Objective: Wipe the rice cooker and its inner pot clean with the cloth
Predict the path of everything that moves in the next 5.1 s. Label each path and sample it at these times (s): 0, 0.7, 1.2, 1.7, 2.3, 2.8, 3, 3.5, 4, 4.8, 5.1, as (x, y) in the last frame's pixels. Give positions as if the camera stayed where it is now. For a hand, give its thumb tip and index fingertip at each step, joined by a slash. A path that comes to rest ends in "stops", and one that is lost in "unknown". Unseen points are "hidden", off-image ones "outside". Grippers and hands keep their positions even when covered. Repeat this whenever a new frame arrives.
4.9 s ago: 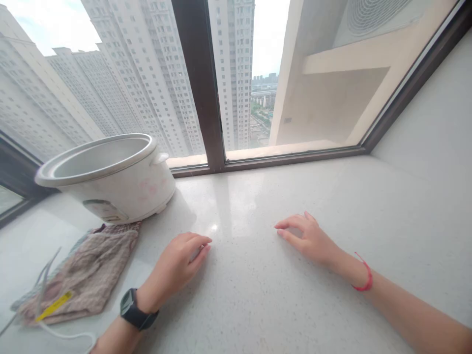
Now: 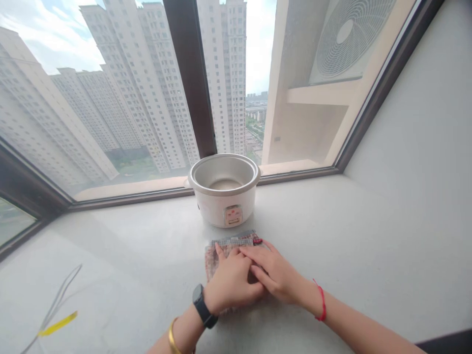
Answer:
metal inner pot: (224, 175) (224, 173) (223, 171) (193, 152) (197, 208) (202, 257) (216, 258) (228, 256) (230, 257) (221, 270) (222, 268)
pink checkered cloth: (232, 261) (269, 267) (270, 266) (266, 265) (272, 269) (303, 251) (242, 269) (231, 270) (230, 284) (227, 309) (222, 306)
right hand: (254, 271)/(238, 253) (277, 248)/(277, 247) (278, 247)/(276, 246) (270, 265)/(265, 243) (269, 303)/(250, 260) (300, 266)/(297, 240) (256, 285)/(241, 260) (230, 289)/(213, 271) unknown

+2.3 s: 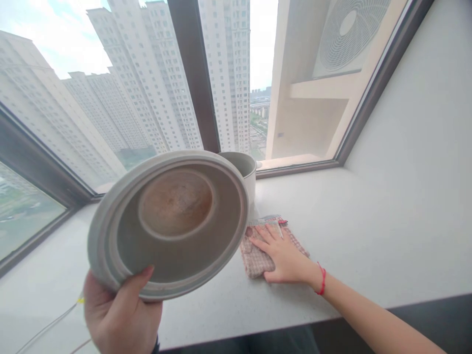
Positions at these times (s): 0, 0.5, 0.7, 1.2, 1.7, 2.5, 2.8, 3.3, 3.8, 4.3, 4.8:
metal inner pot: (204, 191) (208, 231) (219, 233) (229, 231) (231, 232) (224, 243) (225, 243) (220, 246) (229, 253) (233, 258) (229, 253)
pink checkered cloth: (269, 248) (292, 226) (241, 239) (233, 245) (231, 256) (229, 275) (225, 273) (232, 273) (235, 286) (232, 289) (254, 271)
right hand: (266, 275)/(250, 240) (290, 238)/(288, 217) (252, 252)/(240, 232) (232, 260)/(218, 246) unknown

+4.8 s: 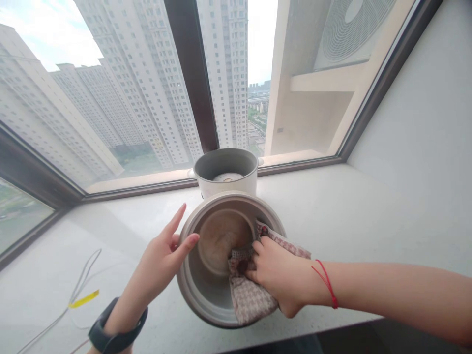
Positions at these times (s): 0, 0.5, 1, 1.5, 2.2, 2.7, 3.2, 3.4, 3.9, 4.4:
metal inner pot: (230, 259) (223, 267) (223, 271) (231, 265) (232, 263) (239, 265) (238, 263) (240, 258) (240, 256) (240, 253)
pink checkered cloth: (257, 277) (240, 294) (246, 298) (236, 300) (269, 257) (270, 233) (239, 245) (219, 253) (246, 240) (217, 279)
left hand: (200, 238)/(185, 209) (189, 266)/(161, 245) (193, 235)/(181, 212) (209, 288)/(170, 272) (203, 262)/(186, 231) (211, 257)/(200, 224) (207, 254)/(187, 229) (210, 255)/(189, 230) (209, 257)/(187, 234) (206, 254)/(172, 235)
right hand: (280, 309)/(254, 276) (269, 326)/(232, 286) (279, 332)/(243, 293) (259, 342)/(224, 287) (272, 254)/(259, 252) (273, 277)/(246, 262) unknown

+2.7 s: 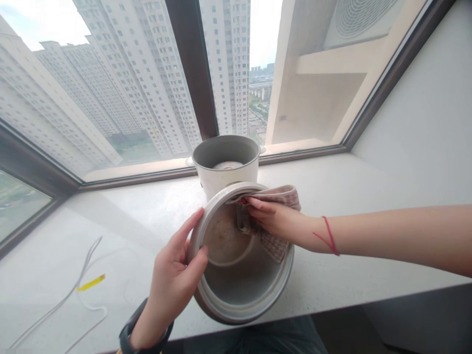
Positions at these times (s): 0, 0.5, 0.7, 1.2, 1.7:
metal inner pot: (240, 253) (238, 251) (240, 246) (240, 244) (240, 241)
pink checkered cloth: (271, 221) (239, 233) (218, 241) (246, 228) (216, 266)
left hand: (210, 245)/(199, 213) (206, 242)/(186, 217) (210, 243)/(188, 218) (208, 245)/(186, 222) (206, 242)/(170, 224)

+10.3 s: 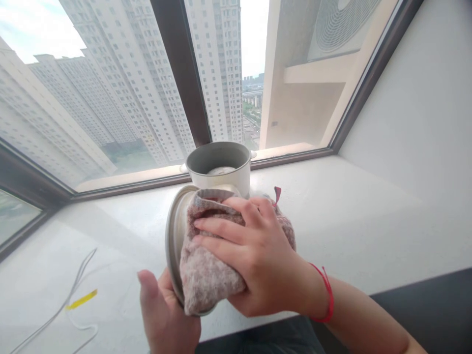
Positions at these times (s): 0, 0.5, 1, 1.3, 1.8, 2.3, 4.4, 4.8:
white rice cooker body: (219, 168) (219, 168) (219, 168) (219, 168) (219, 168) (219, 168) hidden (219, 186)
metal inner pot: hidden (188, 234) (200, 234) (208, 233) (266, 241) hidden (319, 162) (319, 162)
pink checkered cloth: (221, 251) (239, 277) (251, 252) (256, 265) (256, 265) (256, 265) (261, 221) (243, 194)
right hand: (215, 281)/(193, 241) (232, 290)/(223, 267) (246, 255)/(232, 234) (253, 232)/(247, 223) (312, 223)/(332, 229) unknown

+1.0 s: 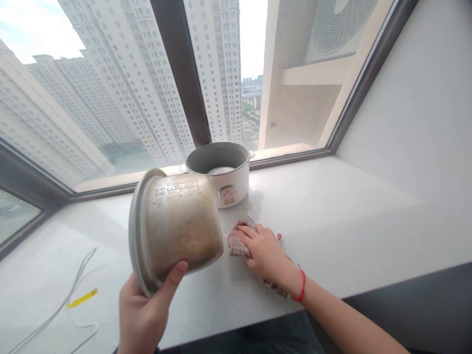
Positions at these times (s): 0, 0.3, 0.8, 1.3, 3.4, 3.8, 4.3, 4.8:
white rice cooker body: (220, 172) (220, 172) (220, 172) (220, 172) hidden (219, 185) (217, 184) (214, 185)
metal inner pot: (200, 232) (208, 232) (264, 238) hidden (316, 163) stops
pink checkered cloth: (249, 250) (254, 261) (254, 261) (254, 261) (259, 219) (242, 193) (220, 218) (232, 199)
right hand: (245, 254)/(231, 233) (251, 231)/(246, 222) (309, 221)/(329, 227) unknown

